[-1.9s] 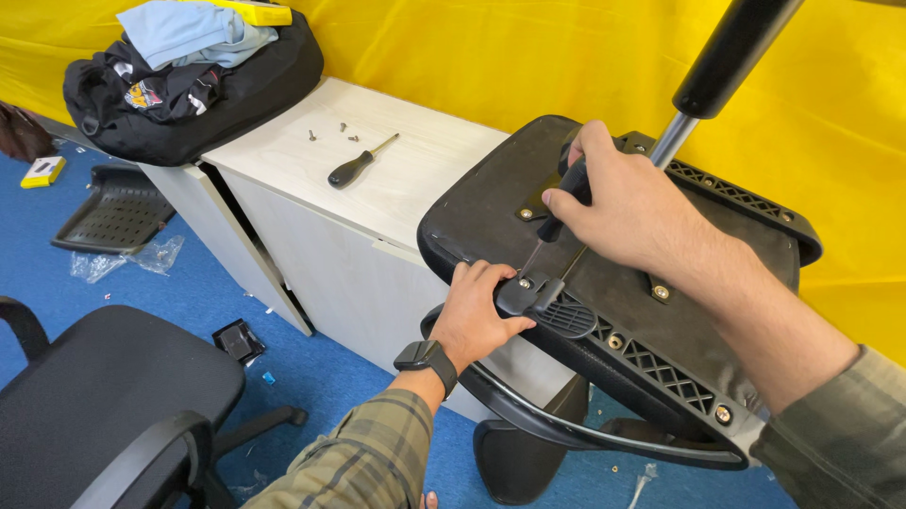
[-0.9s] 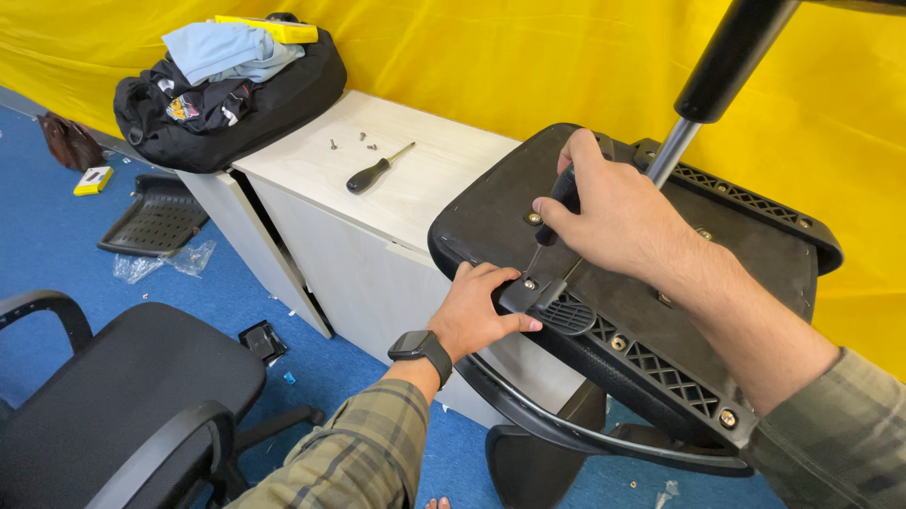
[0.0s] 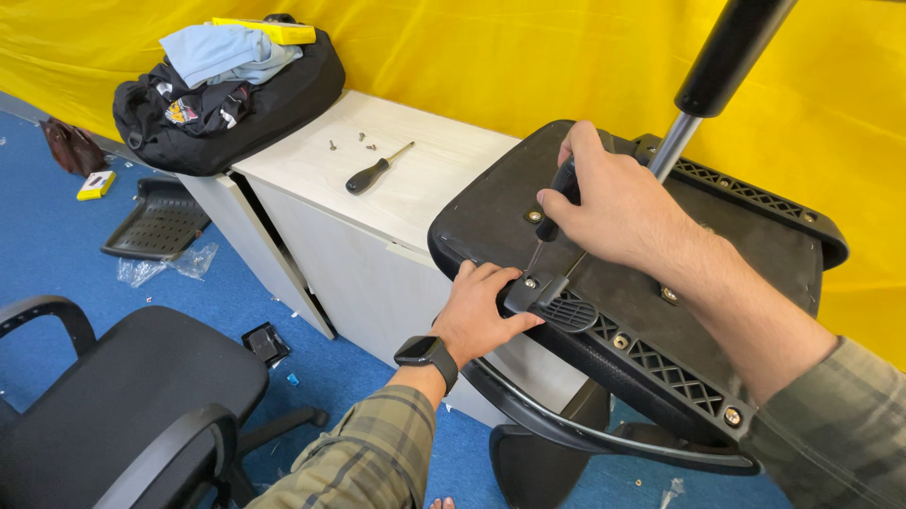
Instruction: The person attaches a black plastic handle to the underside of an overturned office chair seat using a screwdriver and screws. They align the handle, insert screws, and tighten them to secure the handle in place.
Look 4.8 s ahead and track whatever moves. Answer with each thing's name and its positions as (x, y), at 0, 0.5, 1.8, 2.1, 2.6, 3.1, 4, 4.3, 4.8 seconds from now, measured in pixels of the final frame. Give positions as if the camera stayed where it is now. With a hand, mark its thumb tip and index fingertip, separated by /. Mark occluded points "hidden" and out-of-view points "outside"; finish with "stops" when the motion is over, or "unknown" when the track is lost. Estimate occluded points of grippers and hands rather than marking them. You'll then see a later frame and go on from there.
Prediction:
right hand: (546, 198)/(572, 160) (568, 201)/(584, 167) (570, 219)/(559, 190) (564, 215)/(556, 182) (559, 212)/(575, 180) (564, 214)/(576, 192) (542, 141)/(555, 175) (583, 131)/(590, 171) (537, 112)/(536, 150)

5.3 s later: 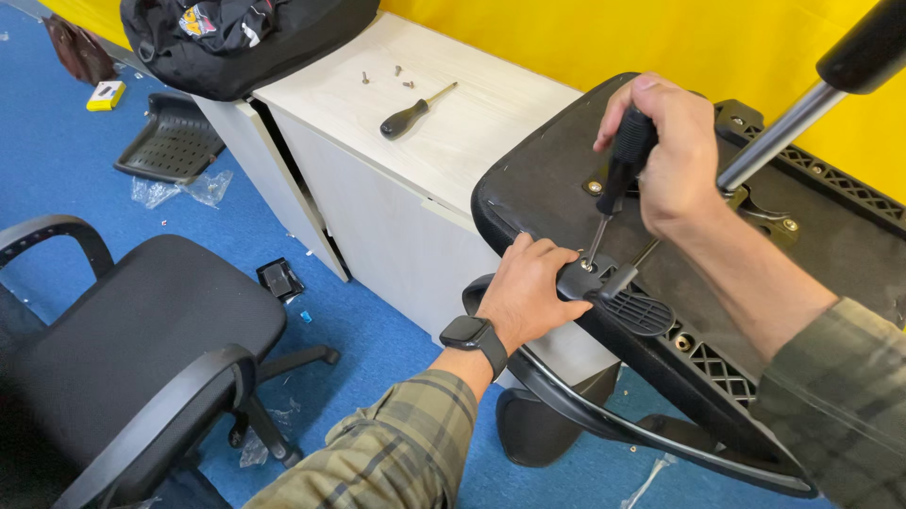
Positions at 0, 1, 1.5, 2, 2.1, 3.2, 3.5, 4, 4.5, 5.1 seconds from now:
large black-handled screwdriver: (616, 187) (634, 184) (637, 192) (650, 195) (649, 196) (631, 202) (628, 193) (634, 190) stops
right hand: (644, 76)/(610, 119) (635, 168)/(644, 129) (632, 169)/(685, 139) (662, 176)/(663, 144) (660, 171)/(673, 139) (625, 187)/(675, 148) (614, 162)/(683, 132) (641, 154)/(667, 108) (637, 162)/(677, 133) (639, 154)/(697, 131)

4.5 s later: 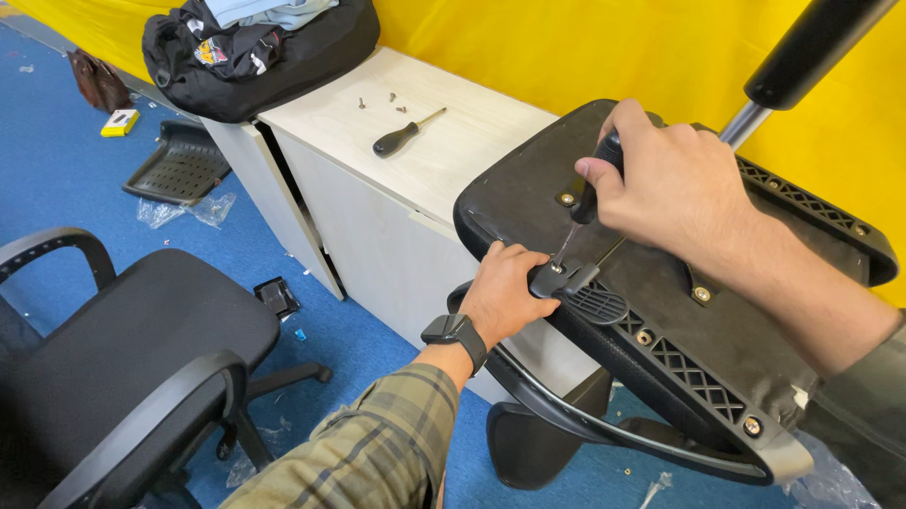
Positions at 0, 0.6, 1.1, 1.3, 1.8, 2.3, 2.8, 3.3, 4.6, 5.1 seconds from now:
large black-handled screwdriver: (589, 199) (593, 197) (593, 200) (593, 200) (595, 199) (594, 201) (597, 202) (600, 202) (606, 206) (611, 208)
right hand: (588, 169)/(623, 145) (590, 162)/(640, 144) (589, 162)/(639, 143) (591, 161)/(642, 143) (593, 159)/(644, 140) (592, 160)/(640, 145) (594, 159)/(646, 145) (597, 162)/(646, 148) (602, 167)/(646, 153) (605, 163)/(653, 158)

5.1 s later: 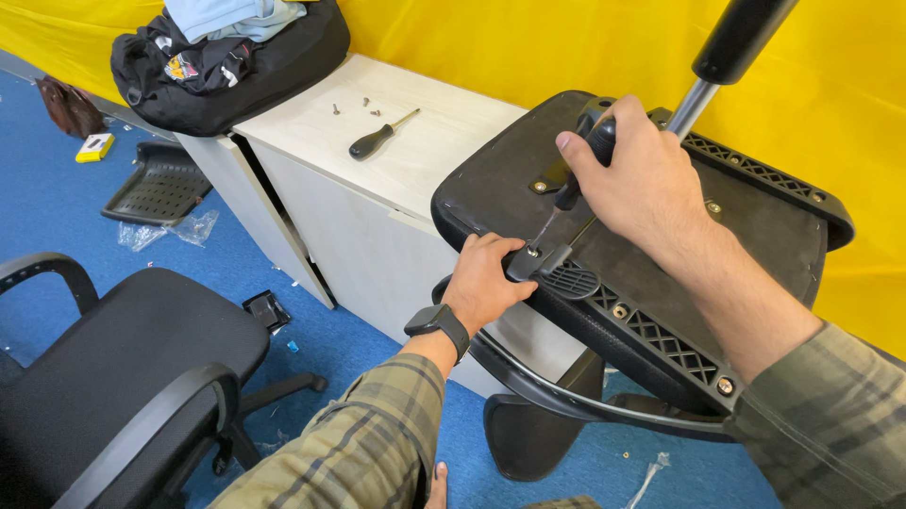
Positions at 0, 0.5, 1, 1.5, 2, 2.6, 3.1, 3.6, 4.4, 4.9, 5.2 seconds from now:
large black-handled screwdriver: (573, 185) (562, 189) (572, 202) (595, 222) (614, 229) (661, 254) (671, 307) (680, 384) (735, 365) (720, 358) (717, 353)
silver screw: hidden hidden hidden hidden hidden hidden hidden hidden (566, 349) (614, 360) (651, 368)
left hand: (531, 288)/(521, 246) (529, 288)/(519, 247) (527, 291)/(520, 248) (527, 290)/(521, 250) (531, 287)/(523, 246) (532, 288)/(524, 245) (525, 283)/(520, 243) (527, 284)/(509, 242) (575, 337)/(582, 319) (645, 349)/(673, 345) (641, 350)/(673, 344)
right hand: (563, 142)/(608, 135) (550, 159)/(594, 134) (560, 176)/(600, 172) (602, 199)/(643, 191) (625, 223)/(660, 213) (709, 263)/(721, 270) (693, 347)/(675, 323) (702, 409)/(682, 399) (726, 398)/(718, 395) (676, 381)/(672, 380) (680, 383)/(670, 373)

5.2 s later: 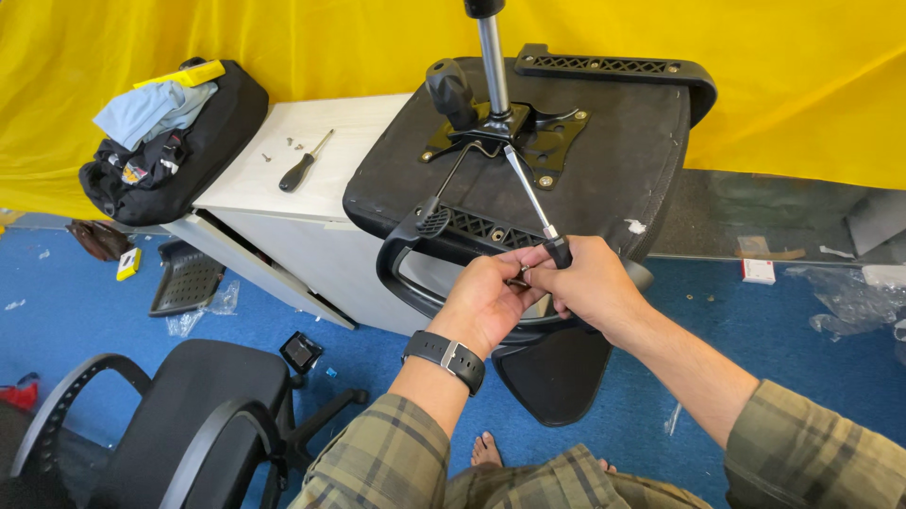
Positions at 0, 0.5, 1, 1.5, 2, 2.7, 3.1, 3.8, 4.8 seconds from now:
large black-handled screwdriver: (552, 238) (553, 223) (519, 220) (532, 229) (544, 240) (610, 211) (614, 211) (559, 200) (521, 199)
silver screw: (520, 273) (525, 247) (492, 236) (510, 238) (540, 236) (582, 233) (586, 234) (539, 231) (508, 223)
left hand: (518, 262)/(544, 246) (508, 262)/(521, 246) (488, 252)/(491, 254) (493, 247)/(494, 265) (481, 235)/(483, 265) (491, 233)/(501, 257) (519, 234)/(514, 263) (506, 244)/(501, 259) (483, 230)/(497, 252)
right hand: (528, 274)/(525, 269) (530, 240)/(533, 249) (489, 238)/(500, 245) (509, 242)/(515, 248) (513, 259)/(526, 263) (584, 232)/(586, 232) (596, 229)/(593, 231) (546, 216)/(543, 221) (516, 218)/(516, 220)

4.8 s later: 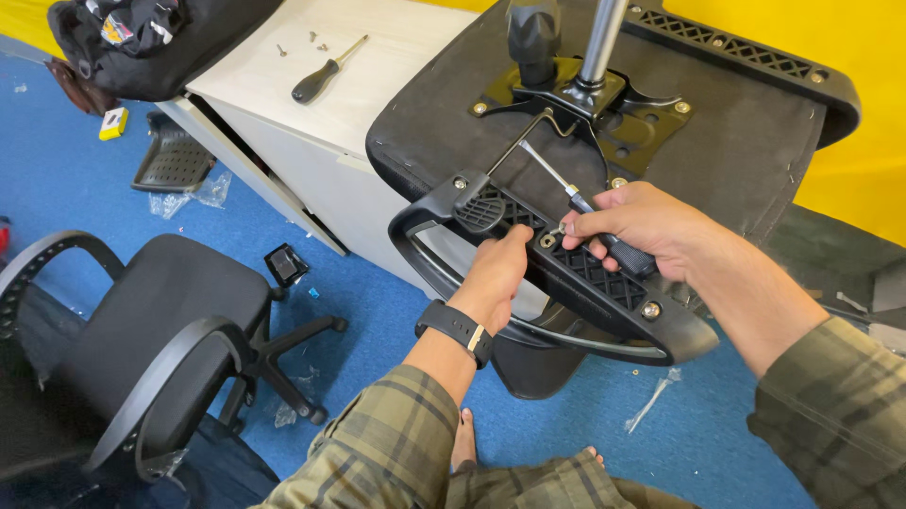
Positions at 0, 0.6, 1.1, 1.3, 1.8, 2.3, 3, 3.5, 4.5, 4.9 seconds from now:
large black-handled screwdriver: (582, 206) (570, 206) (570, 214) (580, 210) (616, 198) (654, 171) (629, 193) (624, 186) (602, 188) (599, 192)
silver screw: (558, 230) (549, 238) (548, 247) (552, 244) (548, 247) (550, 251) stops
left hand: (525, 229)/(532, 256) (527, 231)/(532, 257) (528, 237)/(532, 263) (534, 233)/(506, 255) (554, 251)/(537, 248) (554, 245)/(552, 239) (549, 245)/(547, 242) (546, 245)/(545, 241) (554, 259)/(545, 240) (555, 255)/(545, 237)
right hand: (570, 228)/(568, 229) (558, 233)/(571, 240) (553, 243)/(571, 245) (560, 239)/(579, 247) (642, 221)/(658, 186) (680, 157)/(720, 94) (640, 177)/(662, 128) (625, 159)/(659, 121) (591, 141)/(637, 97) (590, 170)/(655, 137)

